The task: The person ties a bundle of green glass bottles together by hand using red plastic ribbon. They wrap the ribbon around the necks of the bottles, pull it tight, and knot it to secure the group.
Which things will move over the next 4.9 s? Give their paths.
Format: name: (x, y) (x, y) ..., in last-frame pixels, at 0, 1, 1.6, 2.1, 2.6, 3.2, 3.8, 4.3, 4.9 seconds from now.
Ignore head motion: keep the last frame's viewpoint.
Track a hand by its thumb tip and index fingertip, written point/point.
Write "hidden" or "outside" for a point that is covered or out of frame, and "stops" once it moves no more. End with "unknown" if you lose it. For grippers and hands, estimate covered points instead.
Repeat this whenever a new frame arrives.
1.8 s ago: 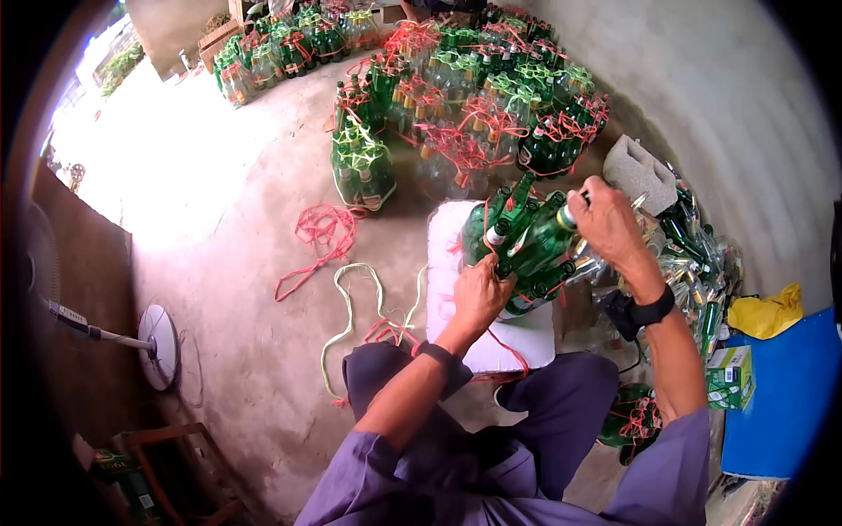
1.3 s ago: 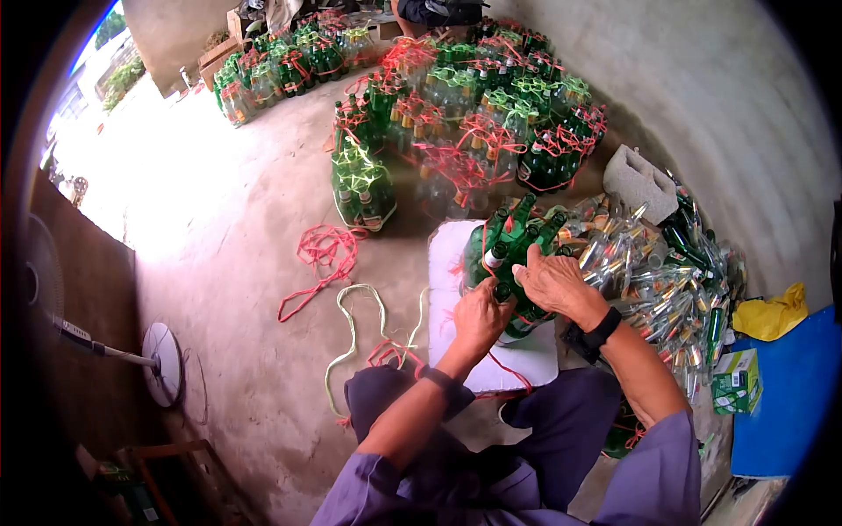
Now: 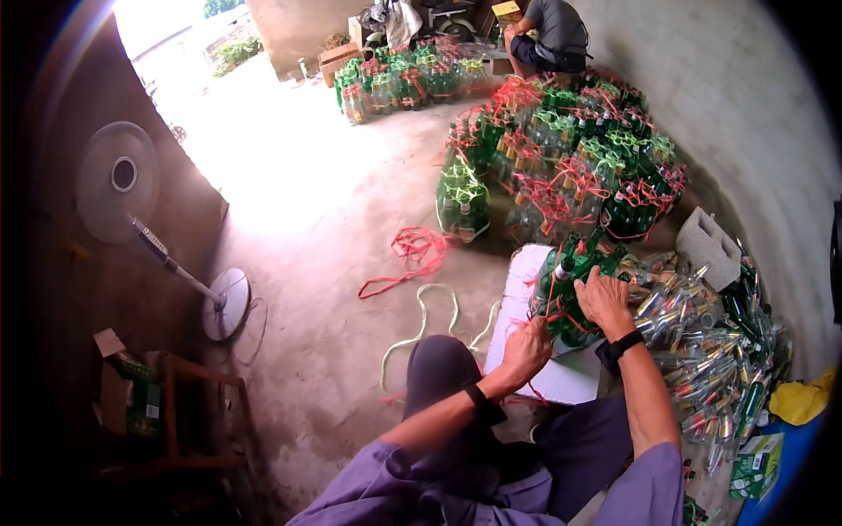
red plastic ribbon: (553, 310) (554, 324) (557, 345) (559, 345) (562, 322) (589, 333) stops
left hand: (544, 328)/(540, 326) (552, 357)/(554, 363) (559, 382)/(562, 384) (564, 385)/(566, 387) (548, 364)/(552, 357) (569, 310)/(573, 280) stops
right hand: (580, 280)/(597, 278) (581, 282)/(599, 276) (595, 275)/(608, 271) (557, 347)/(569, 354) (564, 329)/(562, 335) (558, 337)/(560, 334) (567, 338)/(560, 342) (557, 344)/(549, 349) (555, 350)/(548, 353)

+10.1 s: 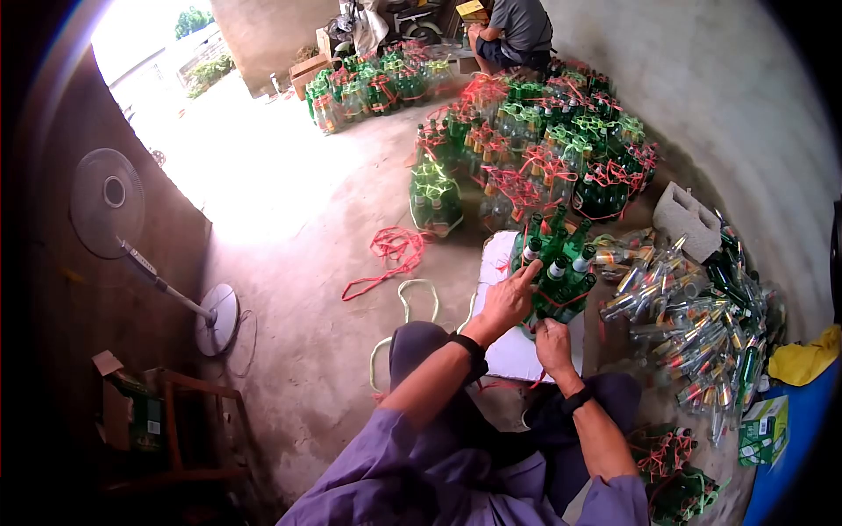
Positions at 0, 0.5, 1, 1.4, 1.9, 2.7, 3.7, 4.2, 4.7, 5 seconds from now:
bundle of green glass bottles: (554, 267) (556, 273) (559, 275) (564, 277) (564, 278) (561, 275) (554, 275) (560, 274) (575, 266) (575, 263)
red plastic ribbon: (559, 306) (557, 306) (558, 304) (571, 300) (571, 300) (570, 300) (564, 288) (572, 301) (574, 297) (576, 293)
left hand: (531, 286)/(538, 260) (534, 288)/(538, 262) (538, 288)/(538, 260) (543, 283)/(540, 262) (543, 283)/(542, 260) (541, 279)/(541, 260) (540, 282)/(539, 260) (535, 286)/(534, 262) (581, 295)/(584, 275) (571, 302)/(584, 275)
right hand: (540, 319)/(536, 328) (530, 325)/(527, 330) (531, 325)/(524, 329) (531, 325)/(528, 331) (536, 326)/(532, 330) (540, 330)/(537, 337) (581, 284)/(585, 290) (579, 301)/(576, 306) (571, 294)/(567, 313) (564, 294)/(566, 315)

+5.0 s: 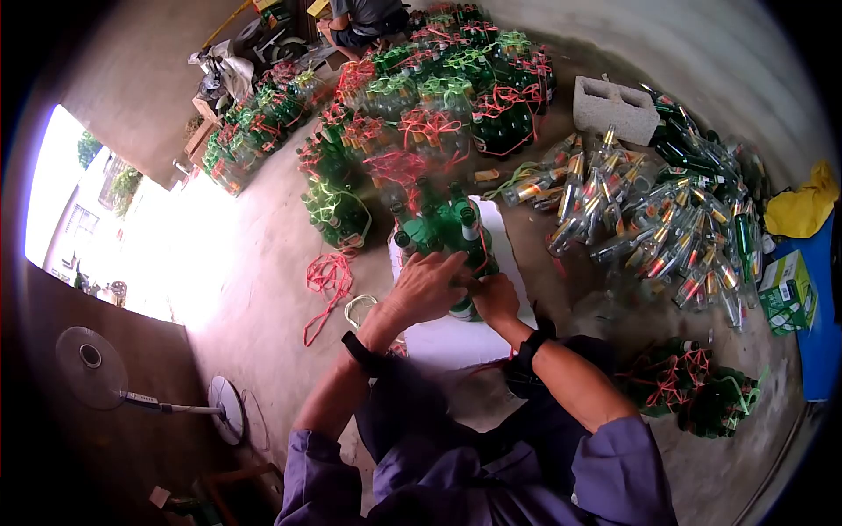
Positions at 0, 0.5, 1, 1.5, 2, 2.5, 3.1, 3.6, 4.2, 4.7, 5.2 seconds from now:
red plastic ribbon: (479, 266) (478, 269) (476, 273) (474, 271) (474, 271) (473, 272) (469, 271) (468, 274) (457, 276) stops
left hand: (460, 291)/(463, 253) (457, 286)/(458, 264) (456, 282)/(456, 266) (453, 284)/(455, 267) (453, 287)/(456, 269) (451, 286)/(450, 275) (434, 287)/(449, 278) (427, 269)/(434, 265) (430, 268)/(440, 266) (429, 278)/(430, 268) (432, 256)/(432, 258)
right hand: (462, 275)/(479, 292) (459, 278)/(477, 286) (456, 278)/(472, 288) (460, 278)/(473, 286) (459, 277)/(473, 287) (462, 279)/(475, 287) (461, 278)/(475, 288) (459, 278)/(469, 287) (466, 280)/(470, 285) stops

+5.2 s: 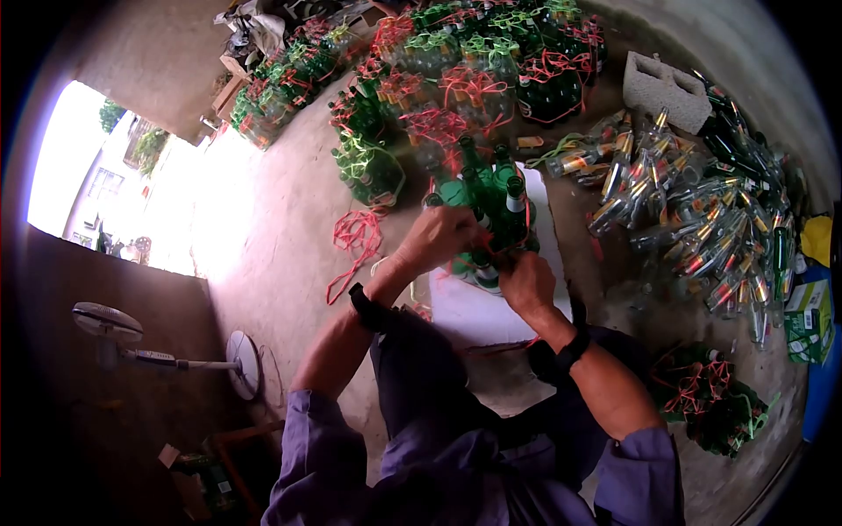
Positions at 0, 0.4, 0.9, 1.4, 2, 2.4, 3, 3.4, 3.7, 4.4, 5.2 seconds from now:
bundle of green glass bottles: (485, 216) (486, 217) (485, 217) (488, 214) (488, 216) (487, 219) (485, 222) (483, 229) (480, 232) (479, 233) (469, 234)
red plastic ribbon: (493, 251) (491, 246) (490, 244) (492, 242) (491, 243) (497, 246) (505, 261) (516, 264) (515, 265) (511, 272) (517, 268)
left hand: (472, 228)/(472, 230) (473, 222)/(474, 227) (464, 219)/(457, 212) (462, 200)/(468, 194) (467, 190)/(470, 193) (455, 204)/(470, 202) (496, 267)/(494, 213) (492, 264)/(492, 219) (489, 262)/(488, 220) (490, 261)/(490, 224) (484, 264)/(485, 228)
right hand: (499, 254)/(504, 259) (499, 253)/(505, 261) (500, 251)/(508, 260) (500, 251)/(506, 263) (500, 255)/(505, 267) (518, 259)/(518, 273) (513, 261)/(511, 277) (521, 274)/(524, 279) (522, 282)/(526, 286) (522, 280)/(527, 293) (530, 283)/(538, 290)

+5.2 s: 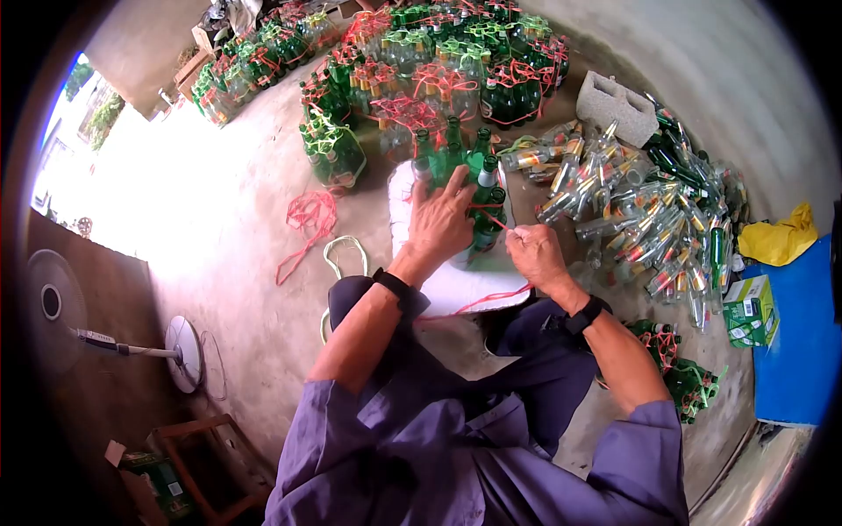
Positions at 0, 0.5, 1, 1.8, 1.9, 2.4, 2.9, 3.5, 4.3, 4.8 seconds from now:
bundle of green glass bottles: (457, 191) (458, 190) (461, 183) (463, 177) (463, 178) (470, 175) (465, 183) (465, 188) (455, 191) (453, 198)
red plastic ribbon: (497, 222) (502, 193) (498, 192) (493, 197) (493, 197) (486, 187) (489, 191) (495, 201) stops
left hand: (468, 219)/(471, 186) (467, 218)/(472, 186) (467, 216)/(472, 184) (474, 190)/(486, 149) (476, 189)/(487, 148) (464, 182)/(470, 164) (446, 173)/(451, 170) (478, 225)/(466, 171) (443, 211)/(391, 164) (464, 248)/(404, 217)
right hand: (509, 236)/(515, 243) (516, 188)/(529, 195) (506, 180)/(513, 189) (479, 189)/(489, 185) (480, 185)/(488, 185) (497, 182)/(504, 193) (500, 187)/(510, 201) (516, 205)/(518, 217) (508, 208)/(516, 223) (513, 207)/(521, 227)

